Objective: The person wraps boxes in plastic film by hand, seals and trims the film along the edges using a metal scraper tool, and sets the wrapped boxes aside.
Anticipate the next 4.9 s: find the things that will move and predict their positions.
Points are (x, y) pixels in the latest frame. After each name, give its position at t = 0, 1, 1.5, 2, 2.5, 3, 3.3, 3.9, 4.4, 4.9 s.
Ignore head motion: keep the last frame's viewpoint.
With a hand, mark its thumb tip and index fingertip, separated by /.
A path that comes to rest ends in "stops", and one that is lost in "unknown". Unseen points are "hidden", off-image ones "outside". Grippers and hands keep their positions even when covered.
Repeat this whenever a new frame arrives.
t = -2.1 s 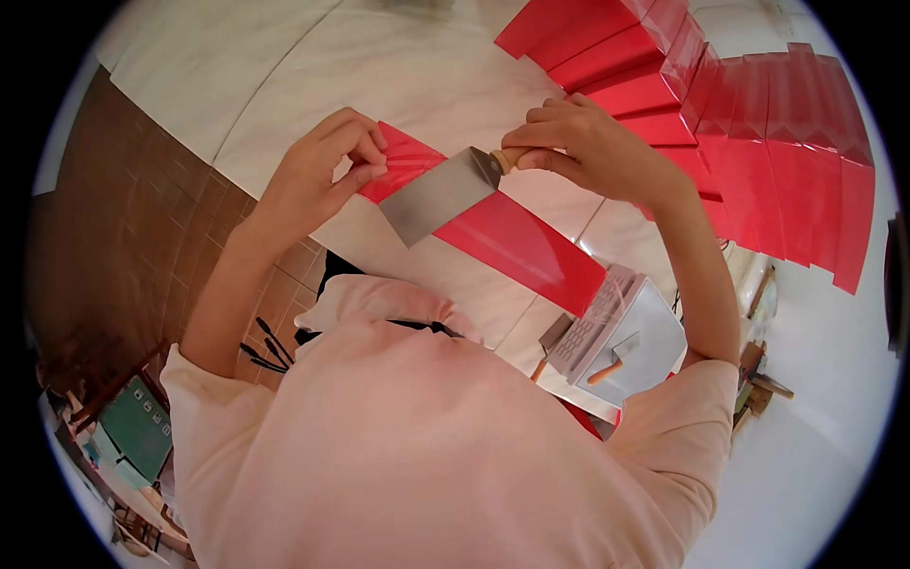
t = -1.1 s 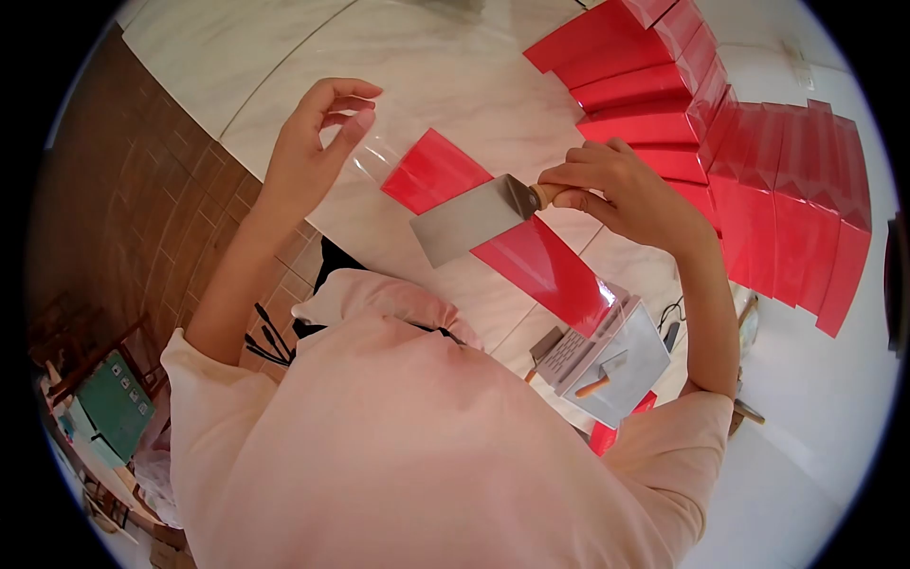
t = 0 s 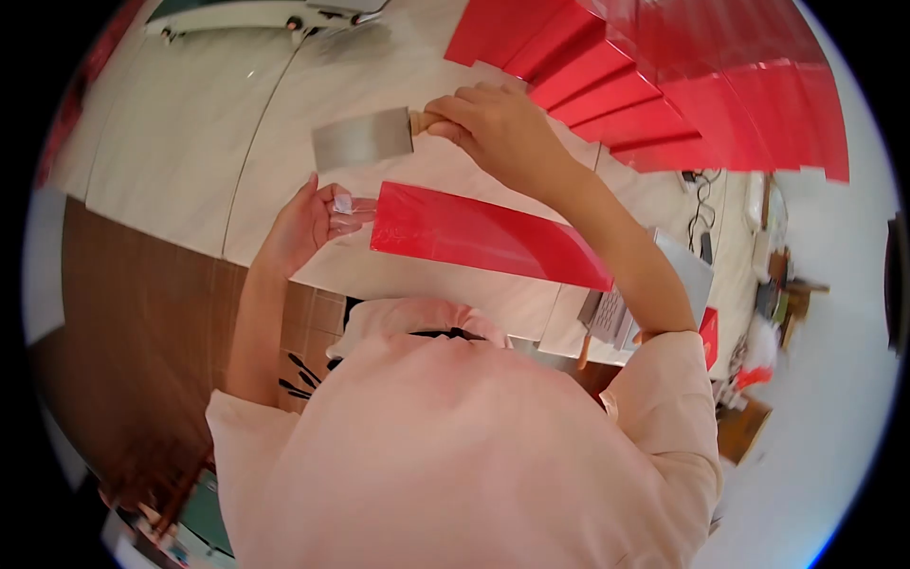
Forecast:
red box in clear plastic film: (483, 235) (516, 238) (513, 234) (512, 239) (511, 238) stops
metal scraper with wooden handle: (380, 135) (691, 299) (668, 326) (662, 332) stops
left hand: (315, 171)/(345, 200) (365, 214)/(359, 228) (365, 210)/(353, 232) (348, 202)/(345, 225) (346, 204)/(347, 219) (343, 205)/(345, 222) (344, 204)/(345, 221) (342, 205)/(336, 223) (297, 203)/(308, 220) (346, 193)/(348, 209)
right hand: (438, 128)/(435, 112) (686, 317)/(679, 317) (670, 322)/(674, 330) (630, 255)/(616, 266) (633, 254)/(623, 272) (638, 256)/(627, 274) (639, 255)/(628, 274) (639, 255)/(630, 274) (656, 256)/(667, 250) (503, 284)/(513, 245)

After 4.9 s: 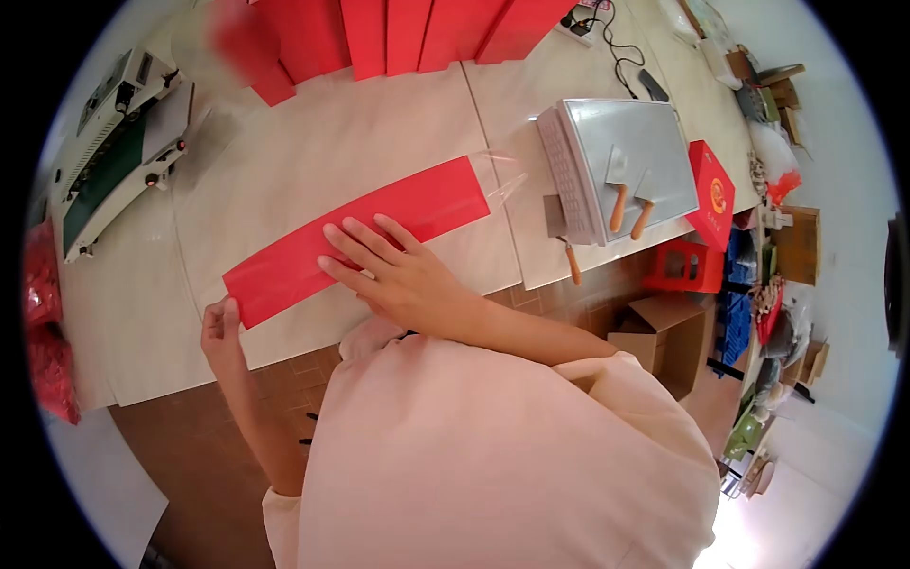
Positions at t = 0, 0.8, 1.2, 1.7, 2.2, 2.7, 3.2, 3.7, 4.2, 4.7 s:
red box in clear plastic film: (358, 230) (304, 263) (290, 234) (343, 231) (400, 214) (398, 209) (362, 221) (355, 219) (369, 230) (363, 221)
metal scraper with wooden handle: (619, 185) (619, 185) (619, 185) (619, 185) (617, 174) (577, 145) (526, 192) (504, 197) (499, 214) (568, 137)
left hand: (218, 300)/(234, 305) (240, 328)/(257, 319) (225, 293)/(257, 269) (207, 304)/(219, 266) (246, 252)/(222, 247) (484, 191)/(469, 204) (442, 201)/(425, 218) (466, 236)/(461, 223) (425, 184)/(421, 179) (457, 234)/(450, 193)
right hand: (365, 286)/(325, 257) (311, 294)/(261, 247) (314, 298)/(283, 216) (431, 245)/(424, 193) (612, 187)/(623, 184) (611, 182)/(614, 181) (572, 201)/(567, 188) (546, 202)/(541, 195) (526, 221)/(525, 216) (605, 156)/(594, 151)

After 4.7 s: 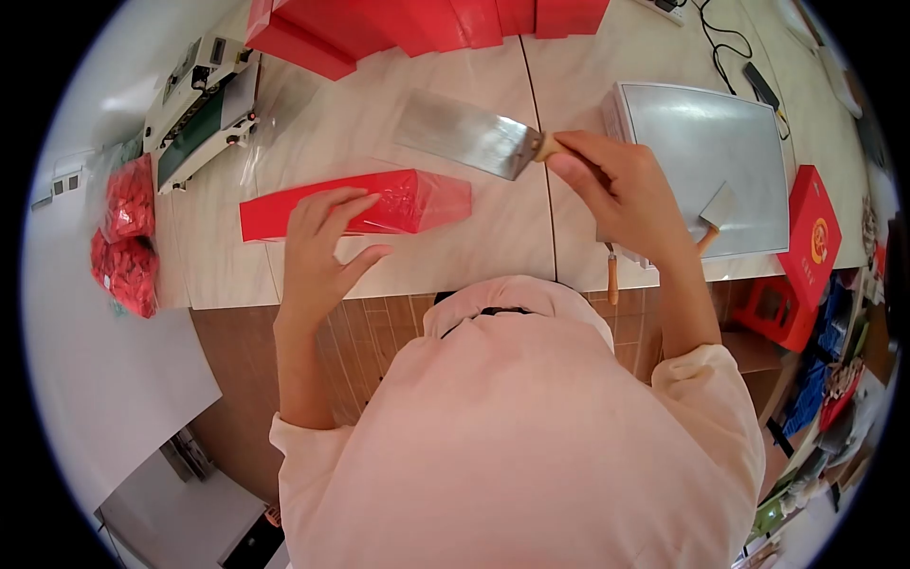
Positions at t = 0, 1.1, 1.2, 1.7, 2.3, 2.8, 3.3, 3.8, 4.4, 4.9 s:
red box in clear plastic film: (358, 205) (335, 205) (339, 202) (346, 205) (341, 207) (360, 209) (360, 209) (359, 211) (369, 216) (397, 230)
metal scraper with wooden handle: (481, 139) (462, 222) (436, 248) (414, 205) (403, 189) (644, 122) (690, 153) (690, 162) stops
left hand: (380, 239)/(368, 201) (382, 207)/(367, 199) (386, 206)/(369, 199) (353, 176)/(349, 170) (379, 178)/(370, 173) (244, 228)/(247, 218) (219, 249)/(223, 233) (229, 231)/(255, 200) (397, 299)/(401, 282) (305, 280)/(326, 277)
right hand: (549, 162)/(547, 154) (533, 232)/(537, 211) (500, 257)/(502, 238) (466, 216)/(472, 198) (440, 193)/(458, 186) (688, 132)/(681, 149) (685, 175)/(697, 179) (412, 267)/(403, 236) (399, 151)/(372, 168) (737, 215)/(750, 224)

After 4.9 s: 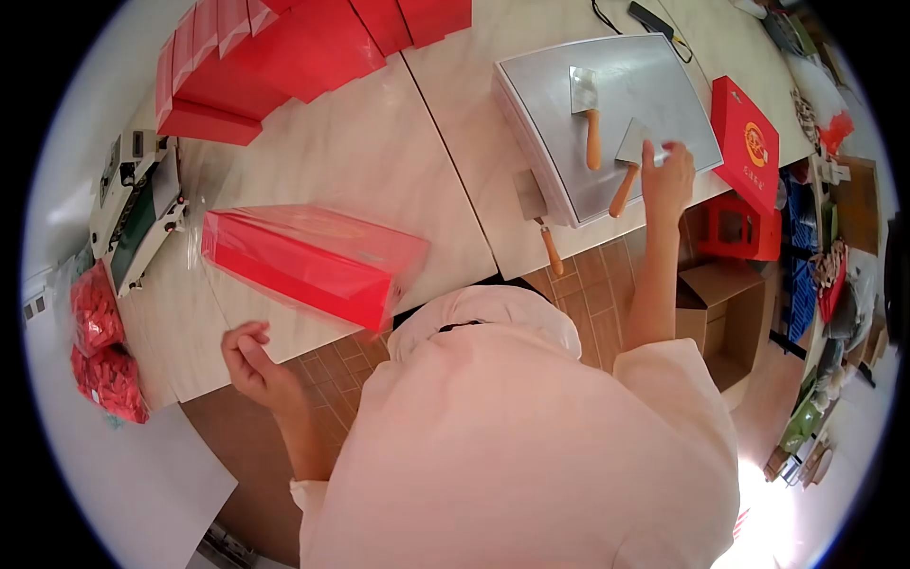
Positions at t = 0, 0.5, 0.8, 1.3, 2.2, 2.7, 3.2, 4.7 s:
red box in clear plastic film: (313, 263) (292, 270) (294, 266) (293, 257) (288, 258) (285, 259) (288, 265) (277, 257)
metal scraper with wooden handle: (630, 161) (629, 172) (483, 307) (423, 326) (403, 311) (401, 286) (367, 305) (424, 343)
left hand: (244, 330)/(263, 324) (364, 327)/(354, 322) (369, 303)/(355, 305) (355, 294)/(339, 290) (324, 295)/(324, 295) (322, 307)/(320, 302) (348, 347)/(337, 329) (321, 314)/(312, 303)
right hand: (648, 142)/(666, 147) (635, 210)/(649, 214) (527, 355)/(541, 333) (468, 365)/(468, 349) (445, 347)/(447, 319) (435, 328)/(453, 317) (398, 344)/(414, 331) (459, 379)/(474, 363)

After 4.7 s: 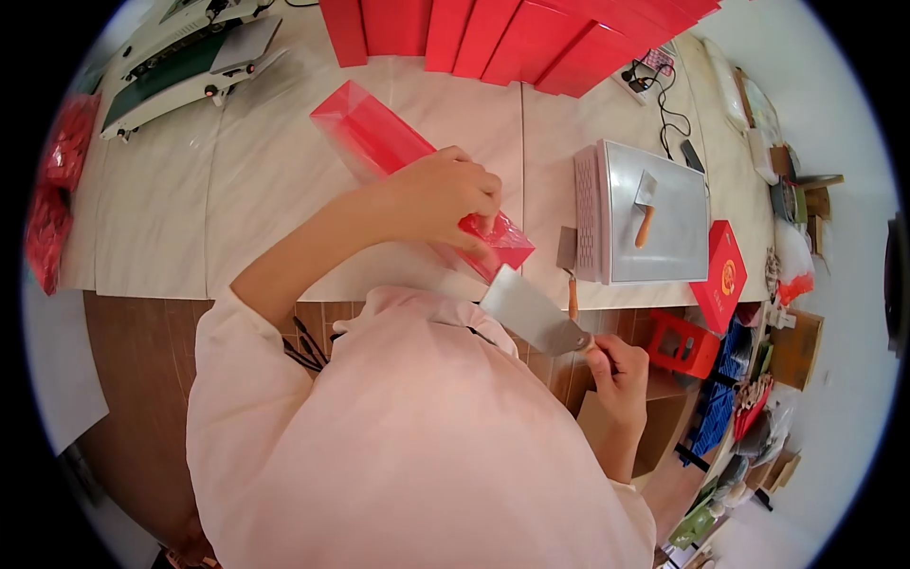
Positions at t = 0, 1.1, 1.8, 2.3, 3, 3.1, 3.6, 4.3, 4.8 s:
red box in clear plastic film: (419, 174) (434, 184) (409, 180) (393, 179) (394, 179) (390, 180) (397, 193) (399, 192) (413, 193)
metal scraper with wooden handle: (542, 317) (507, 281) (449, 275) (445, 193) (528, 260) (497, 249) (361, 133) (349, 141) (323, 102)
left hand: (484, 247)/(472, 233) (458, 144)/(449, 139) (292, 103)/(343, 88) (286, 94)/(355, 80) (283, 99)/(341, 88) (285, 99)/(344, 89) (314, 97)/(360, 98) (312, 102)/(354, 94) (309, 102)/(339, 92)
right hand: (581, 350)/(586, 343) (533, 327)/(547, 336) (480, 297)/(490, 292) (484, 233)/(504, 248) (556, 304)/(567, 301) (537, 299)/(547, 290) (405, 162)/(433, 167) (390, 170)/(418, 169) (355, 109)/(384, 114)

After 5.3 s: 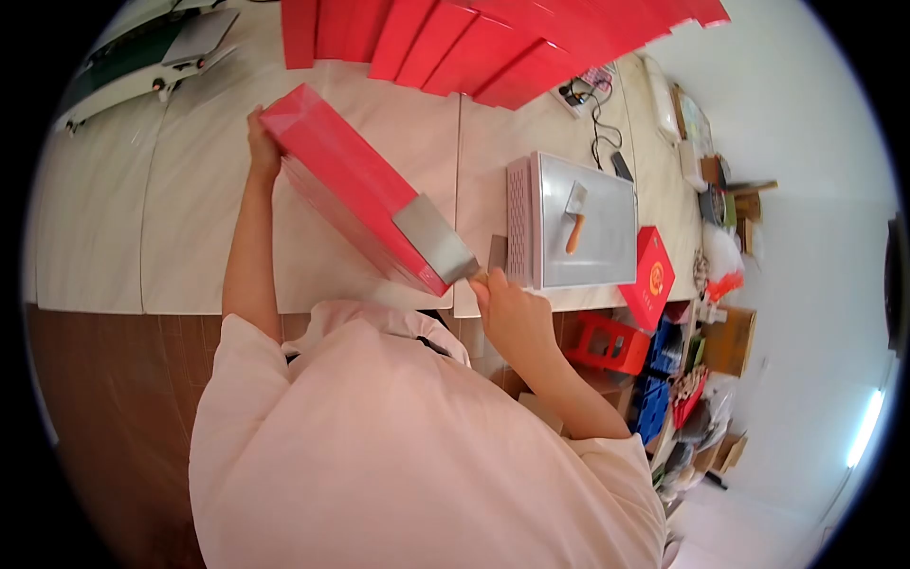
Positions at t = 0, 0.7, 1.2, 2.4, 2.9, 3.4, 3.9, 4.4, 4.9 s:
red box in clear plastic film: (355, 192) (358, 194) (358, 194) (400, 200) (424, 196) (424, 182) (438, 197) stops
metal scraper with wooden handle: (441, 245) (596, 245) stops
metal scraper with wooden handle: (576, 213) (576, 213) (576, 213) (576, 213) (576, 213) (576, 213) (576, 213) (576, 208) (560, 184)
left hand: (256, 103)/(283, 101) (226, 193)/(245, 177) (289, 257)/(308, 252) (258, 180)/(280, 158) (267, 132)/(270, 90) (441, 232)/(471, 194) (541, 184)/(551, 183) (555, 199)/(543, 192) (515, 212)/(508, 216)
right hand: (471, 284)/(492, 294) (600, 253)/(591, 265) (358, 152)/(398, 93) (474, 270)/(493, 224) (515, 223)/(536, 196) (504, 244)/(524, 225) (586, 225)/(597, 225) (571, 227)/(578, 231) (567, 216)/(571, 210)

